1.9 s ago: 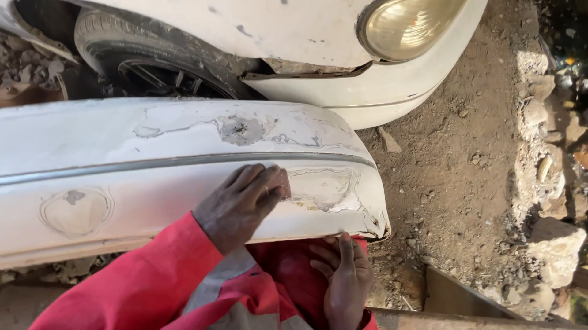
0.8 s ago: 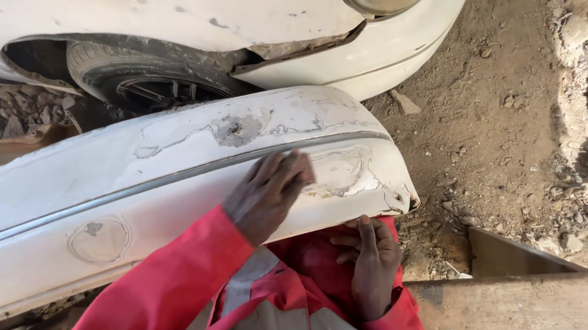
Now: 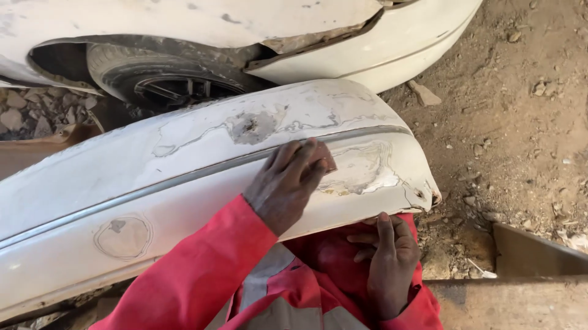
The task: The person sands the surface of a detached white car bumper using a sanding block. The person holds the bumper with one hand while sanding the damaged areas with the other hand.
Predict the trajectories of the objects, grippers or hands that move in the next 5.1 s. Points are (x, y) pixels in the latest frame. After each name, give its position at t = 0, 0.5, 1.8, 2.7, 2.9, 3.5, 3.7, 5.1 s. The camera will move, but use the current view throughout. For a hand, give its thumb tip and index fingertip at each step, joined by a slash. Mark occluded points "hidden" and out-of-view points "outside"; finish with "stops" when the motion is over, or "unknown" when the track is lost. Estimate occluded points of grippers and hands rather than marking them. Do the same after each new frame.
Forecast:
reddish-brown sanding block: (324, 159) (324, 152) (280, 170) (283, 168) (314, 159) (327, 152) (302, 166) (342, 155)
left hand: (312, 173)/(312, 164) (308, 169)/(317, 160) (279, 180)/(284, 176) (283, 181)/(289, 170) (305, 171)/(309, 170) (314, 169)/(316, 162) (293, 185)/(303, 172) (325, 171)/(331, 162)

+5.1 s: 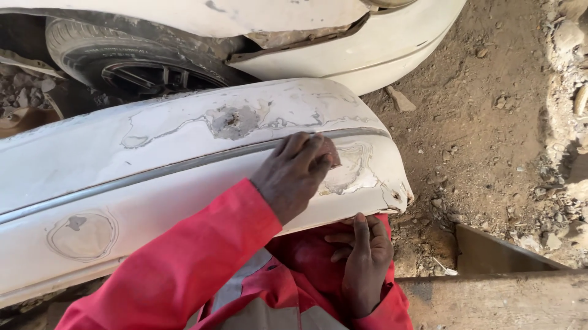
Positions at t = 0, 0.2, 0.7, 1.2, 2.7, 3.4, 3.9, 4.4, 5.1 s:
reddish-brown sanding block: (330, 153) (312, 158) (323, 154) (336, 146) (349, 149) (371, 146) (374, 145) (374, 146) (296, 134)
left hand: (312, 168)/(318, 160) (296, 176)/(309, 165) (308, 171)/(315, 163) (317, 164)/(331, 159) (333, 162)/(346, 158) (358, 161)/(360, 154) (359, 159)/(363, 154) (359, 161)/(364, 150) (294, 156)/(301, 140)

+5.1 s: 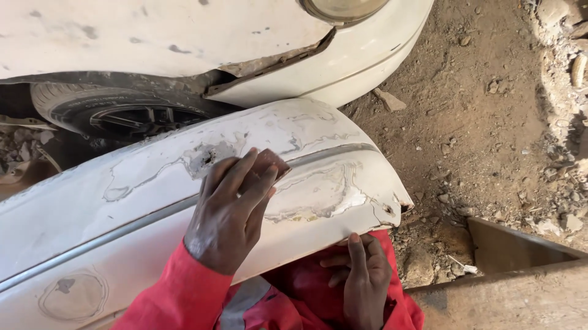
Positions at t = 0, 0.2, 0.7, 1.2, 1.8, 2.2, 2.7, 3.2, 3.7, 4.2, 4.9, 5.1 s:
reddish-brown sanding block: (268, 167) (253, 169) (231, 154) (245, 159) (305, 147) (257, 150) (238, 192) (252, 195) (240, 216) (355, 249) (362, 257) (380, 258)
detached white car bumper: (170, 211) (169, 204) (187, 155) (243, 140) (190, 197) (181, 180) (244, 167) (175, 213) (153, 224) (206, 225) stops
left hand: (269, 189)/(273, 172) (254, 192)/(259, 172) (232, 172)/(236, 152) (248, 179)/(255, 157) (299, 165)/(307, 156) (254, 175)/(259, 151) (231, 194)/(226, 178) (253, 214)/(249, 190) (244, 236)/(237, 219) (331, 277)/(335, 256) (300, 83)/(279, 85) (281, 46)/(285, 53)
right hand: (356, 236)/(343, 244) (354, 234)/(345, 241) (361, 246)/(355, 258) (353, 246)/(349, 251) (356, 233)/(343, 244) (356, 237)/(343, 248) (362, 257)/(361, 268) (359, 234)/(351, 249) (362, 230)/(352, 242) (371, 270)/(369, 245) (362, 257)/(362, 240) (366, 257)/(380, 253)

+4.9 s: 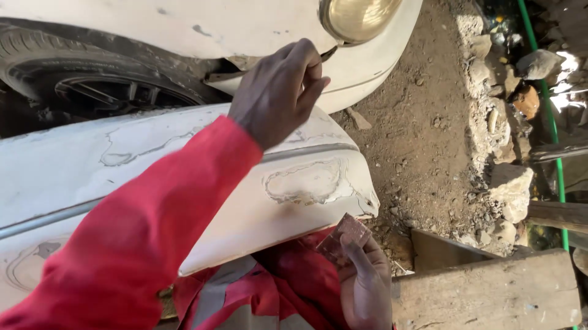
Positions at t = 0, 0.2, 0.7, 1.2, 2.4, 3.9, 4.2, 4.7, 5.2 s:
reddish-brown sanding block: (345, 239) (360, 240) (311, 200) (296, 203) (297, 202) (250, 202) (245, 198) (241, 200) (242, 187)
detached white car bumper: (216, 197) (216, 197) (216, 197) (104, 170) (107, 174) (105, 181) (107, 182) (105, 180) (102, 180)
left hand: (322, 80)/(308, 77) (301, 48)/(303, 54) (293, 62)/(287, 58) (301, 100)/(291, 91) (300, 108)/(291, 97) (303, 101)/(296, 91) (306, 104)/(299, 92) (304, 105)/(298, 92) (300, 97)/(291, 85)
right hand: (346, 239)/(344, 225) (350, 238)/(359, 237) (308, 196)/(306, 190) (296, 200)/(294, 191) (297, 197)/(293, 193) (246, 206)/(250, 199) (243, 210)/(246, 200) (242, 210)/(241, 197) (244, 201)/(240, 186)

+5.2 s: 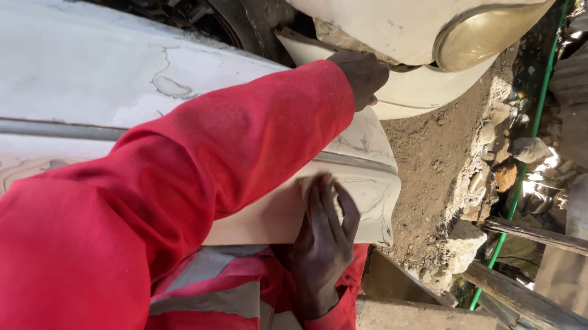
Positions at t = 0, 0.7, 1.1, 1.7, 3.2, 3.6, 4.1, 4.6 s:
reddish-brown sanding block: (313, 189) (312, 191) (309, 196) (313, 181) (311, 186) (315, 180) (313, 181) (301, 202)
detached white car bumper: (147, 110) (141, 110) (140, 108) (143, 107) (141, 107) (142, 103) (135, 105) (136, 108)
left hand: (372, 103)/(367, 85) (368, 66)/(376, 65) (361, 69)/(371, 67) (357, 73)/(371, 72) (358, 72)/(371, 70) (354, 71)/(362, 73) (354, 68)/(363, 70) (353, 65)/(363, 69)

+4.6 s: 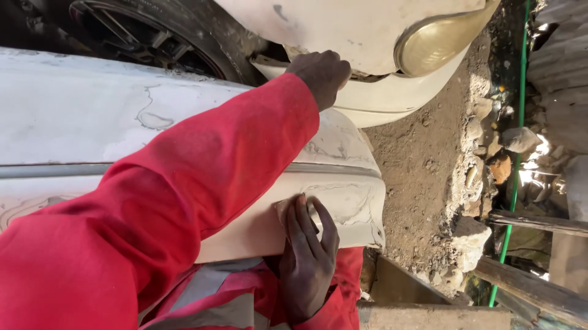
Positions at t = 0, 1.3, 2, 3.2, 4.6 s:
reddish-brown sanding block: (286, 211) (297, 204) (298, 204) (329, 227) (306, 188)
detached white car bumper: (129, 142) (110, 134) (111, 131) (92, 138) (111, 123)
right hand: (291, 217)/(290, 201) (296, 213)/(296, 201) (302, 211)/(300, 197) (328, 235)/(330, 220) (314, 210)/(307, 193)

